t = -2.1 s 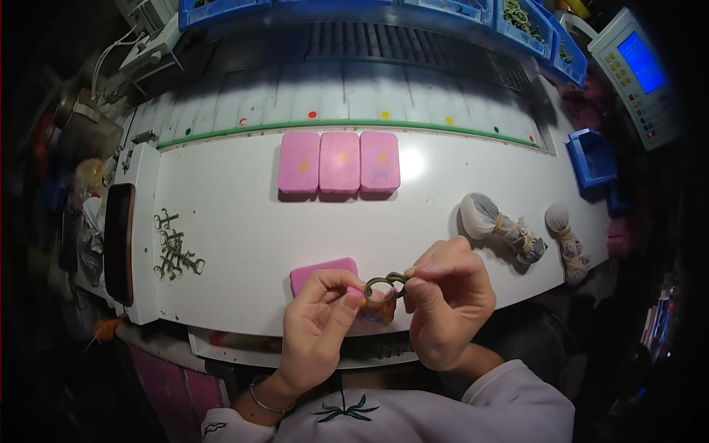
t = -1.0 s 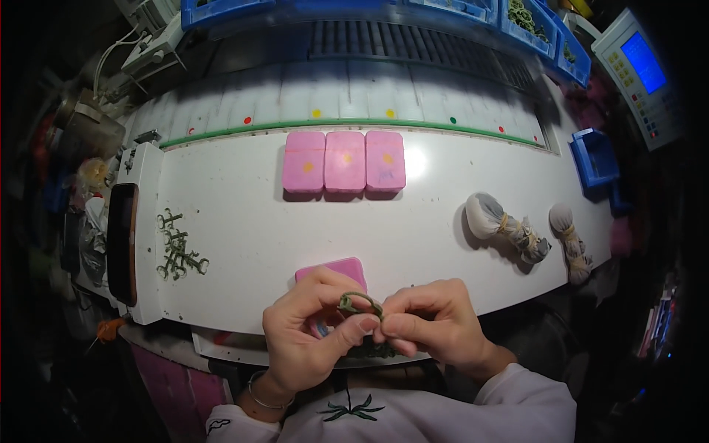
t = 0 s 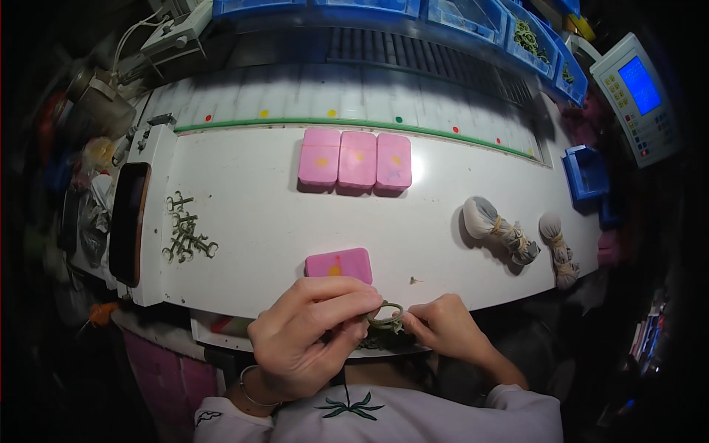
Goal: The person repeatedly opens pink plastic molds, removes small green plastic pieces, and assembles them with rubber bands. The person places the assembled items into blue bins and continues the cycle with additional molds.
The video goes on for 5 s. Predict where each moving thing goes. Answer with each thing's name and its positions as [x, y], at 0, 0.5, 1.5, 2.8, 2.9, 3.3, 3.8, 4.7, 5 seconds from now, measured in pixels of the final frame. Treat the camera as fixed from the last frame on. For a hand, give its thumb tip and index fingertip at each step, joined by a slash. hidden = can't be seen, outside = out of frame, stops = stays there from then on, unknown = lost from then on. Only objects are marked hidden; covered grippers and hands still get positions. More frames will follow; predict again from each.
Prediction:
green plastic ring: [384, 316] [367, 299] [271, 317] [382, 354] [391, 354] [400, 314] [424, 273] [451, 291] [455, 300]
thin metal needle: hidden hidden hidden [428, 342] [437, 342] [441, 297] [444, 272] [470, 285] [477, 291]
left hand: [360, 313]/[369, 292] [340, 308]/[345, 284] [249, 329]/[238, 315] [342, 381]/[339, 372] [338, 386]/[345, 371] [356, 354]/[352, 331] [375, 302]/[380, 283] [402, 296]/[412, 289] [401, 306]/[414, 303]
right hand: [397, 317]/[413, 331] [372, 324]/[364, 271] [288, 341]/[281, 338] [443, 346]/[435, 336] [449, 343]/[444, 335] [458, 298]/[452, 282] [456, 270]/[449, 255] [478, 277]/[475, 268] [481, 285]/[478, 275]

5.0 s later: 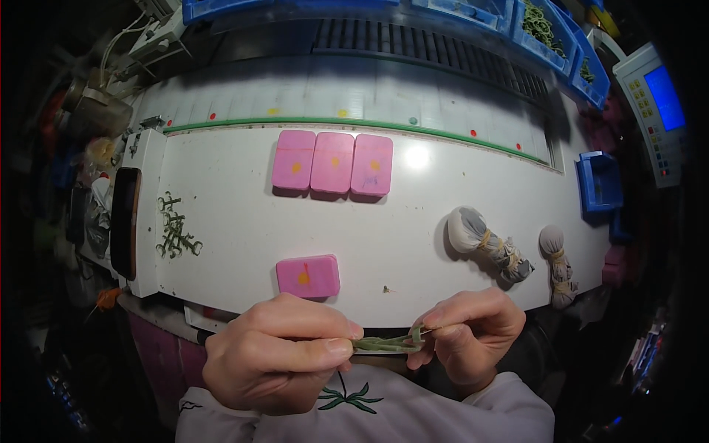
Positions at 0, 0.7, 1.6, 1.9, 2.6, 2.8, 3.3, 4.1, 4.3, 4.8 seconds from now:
green plastic ring: [389, 343] [383, 363] [309, 341] [310, 327] [278, 279] [245, 272] [244, 269] hidden hidden hidden
C-shaped pink and yellow mold insert: hidden hidden hidden hidden hidden [209, 308] [203, 294] [263, 272] [278, 284] [363, 287]
thin metal needle: [424, 331] [411, 355] [346, 341] [336, 333] [316, 337] hidden hidden hidden hidden hidden
left hand: [340, 335]/[332, 346] [337, 353]/[328, 367] [287, 352]/[270, 351] [292, 341]/[280, 344] [265, 307]/[254, 302] [231, 290]/[220, 285] [229, 280]/[217, 278] [290, 255]/[288, 230] [300, 262]/[261, 211] [359, 293]/[368, 271]
right hand: [432, 326]/[429, 315] [403, 361]/[412, 342] [349, 347]/[349, 331] [351, 345]/[341, 338] [322, 353]/[317, 337] [275, 339]/[265, 324] [274, 332]/[281, 325] [560, 0]/[558, 0] [482, 50]/[475, 40] [377, 286]/[381, 269]

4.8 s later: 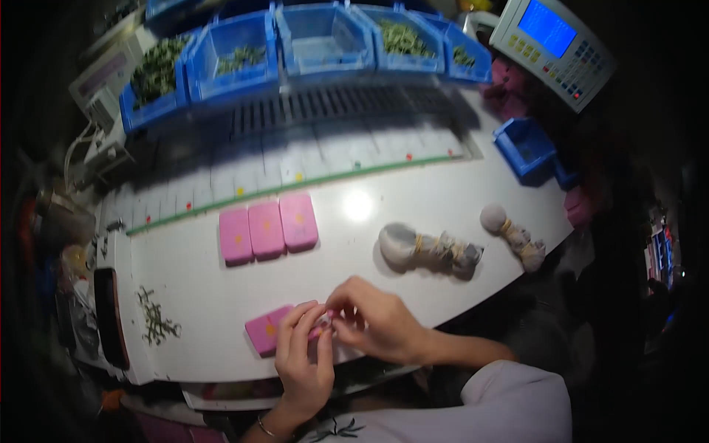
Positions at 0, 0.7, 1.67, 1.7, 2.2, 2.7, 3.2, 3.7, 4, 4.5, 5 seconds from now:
pink mold with yellow spot: [273, 329] [273, 329] [273, 329] [273, 329] [273, 329] [273, 329] [273, 329] [174, 329] [179, 325] [214, 313] [261, 302]
C-shaped pink and yellow mold insert: [322, 323] [327, 309] [327, 319] [326, 319] [326, 331] [322, 313] [329, 316] stops
large tied cloth powder pouch: [428, 250] [428, 250] [411, 266] [404, 278] [366, 304] [371, 327] [381, 300] [337, 318] [334, 323] [336, 321] [328, 350]
left hand: [323, 331]/[321, 308] [345, 347]/[339, 337] [353, 347]/[310, 292] [353, 347]/[309, 291] [352, 347]/[307, 291] [349, 349]/[312, 290] [350, 335]/[328, 291] [214, 356]/[173, 301] [193, 345]/[192, 310] [227, 333]/[208, 292] [237, 288]/[264, 281]
right hand: [336, 319]/[331, 302] [335, 309]/[332, 297] [430, 284]/[393, 245] [427, 292]/[387, 253] [381, 324]/[345, 294] [382, 343]/[344, 326] [400, 318]/[359, 297] [370, 328]/[319, 315] [372, 332]/[320, 319] [372, 328]/[323, 311] [365, 360]/[303, 337]

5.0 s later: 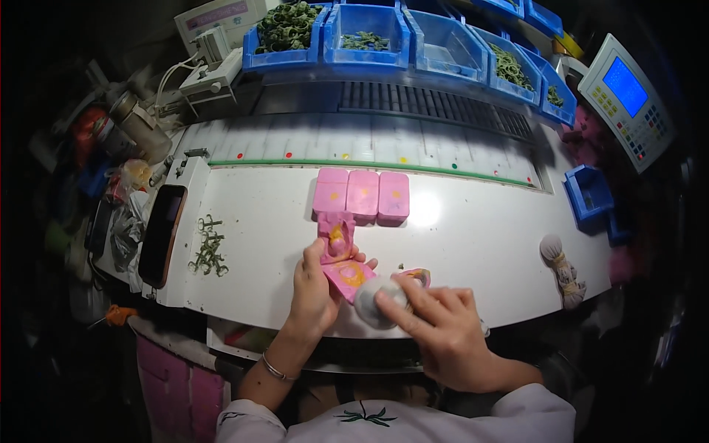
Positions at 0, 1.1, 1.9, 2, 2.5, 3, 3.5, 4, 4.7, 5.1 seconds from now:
pink mold with yellow spot: [342, 257] [362, 282] [379, 238] [398, 264] [364, 271] [396, 283] [397, 281] [409, 273] [417, 287] [422, 291]
C-shaped pink and yellow mold insert: [414, 278] [414, 278] [414, 278] [414, 278] [414, 278] [393, 265] [392, 268] [401, 272] [407, 300] [408, 295]
large tied cloth powder pouch: [405, 310] [465, 230] [423, 281] [440, 299] [490, 257] stops
left hand: [320, 239]/[348, 240] [333, 233]/[361, 224] [356, 227]/[366, 202] [356, 226]/[364, 205] [315, 225]/[356, 235] [357, 241]/[402, 264] [357, 245]/[398, 255] [394, 265]/[398, 255] [399, 294]/[410, 277] [397, 291]/[410, 275]
right hand: [421, 337]/[383, 294] [466, 256]/[467, 204] [432, 303]/[409, 260] [432, 317]/[396, 279] [430, 287]/[418, 258] [400, 259]/[399, 248] [398, 267]/[405, 256] [408, 273]/[400, 258] [420, 281]/[402, 280] [416, 289]/[408, 276]

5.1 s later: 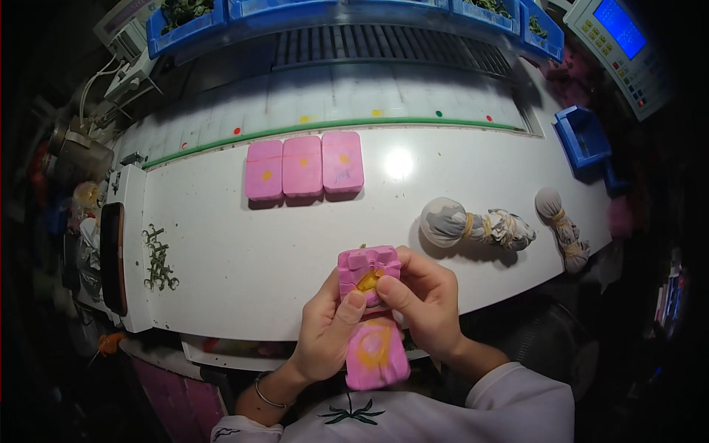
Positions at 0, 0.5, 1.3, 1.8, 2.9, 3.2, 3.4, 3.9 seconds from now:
pink mold with yellow spot: [372, 310] [374, 301] [351, 280] [209, 228] [120, 119] hidden hidden hidden
pink mold with yellow spot and blue marking: [342, 162] [342, 162] [342, 162] [342, 162] [314, 236] [330, 276] [328, 282] [306, 284]
left hand: [353, 292]/[373, 263] [361, 275]/[373, 251] [377, 313]/[376, 226] [249, 209]/[311, 233] [336, 266]/[314, 187] [325, 303]/[307, 241] [340, 313]/[297, 242] [243, 285]/[314, 246]
right hand: [379, 286]/[369, 266] [369, 299]/[367, 229] [372, 302]/[368, 267] [341, 223]/[340, 171] [329, 276]/[300, 204] [310, 305]/[342, 288] [332, 288]/[322, 275] [342, 314]/[316, 311]

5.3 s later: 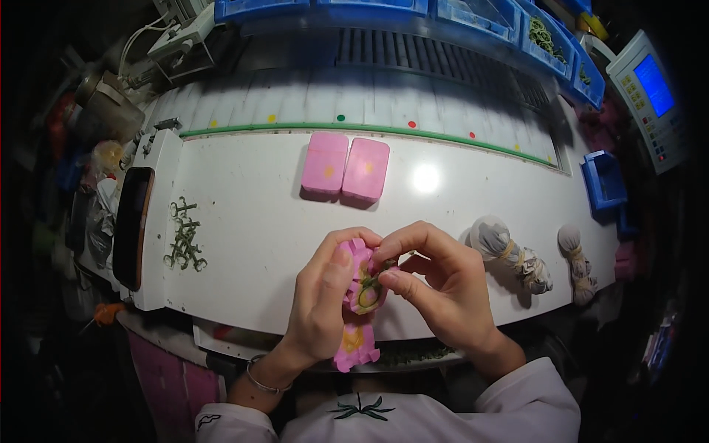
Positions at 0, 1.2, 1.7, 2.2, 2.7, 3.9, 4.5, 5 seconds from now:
pink mold with yellow spot and blue marking: [357, 305] [372, 281] stops
green plastic ring: [370, 288] [388, 294] [384, 278] [388, 295] [386, 303] [277, 317] [295, 328] [312, 343]
C-shaped pink and yellow mold insert: [367, 300] [376, 300] [369, 238] stops
left hand: [341, 247]/[372, 238] [358, 273]/[378, 273] [395, 285]/[397, 253] [397, 310]/[398, 289] [376, 298]/[381, 278] [263, 308]/[259, 301] [283, 323]/[277, 317] [302, 331]/[295, 333]
right hand: [387, 274]/[380, 254] [405, 298]/[427, 278] [409, 293]/[420, 275] [413, 299]/[402, 319] [413, 352]/[413, 346] [298, 359]/[290, 348] [364, 405]/[342, 387] [360, 386]/[341, 360]

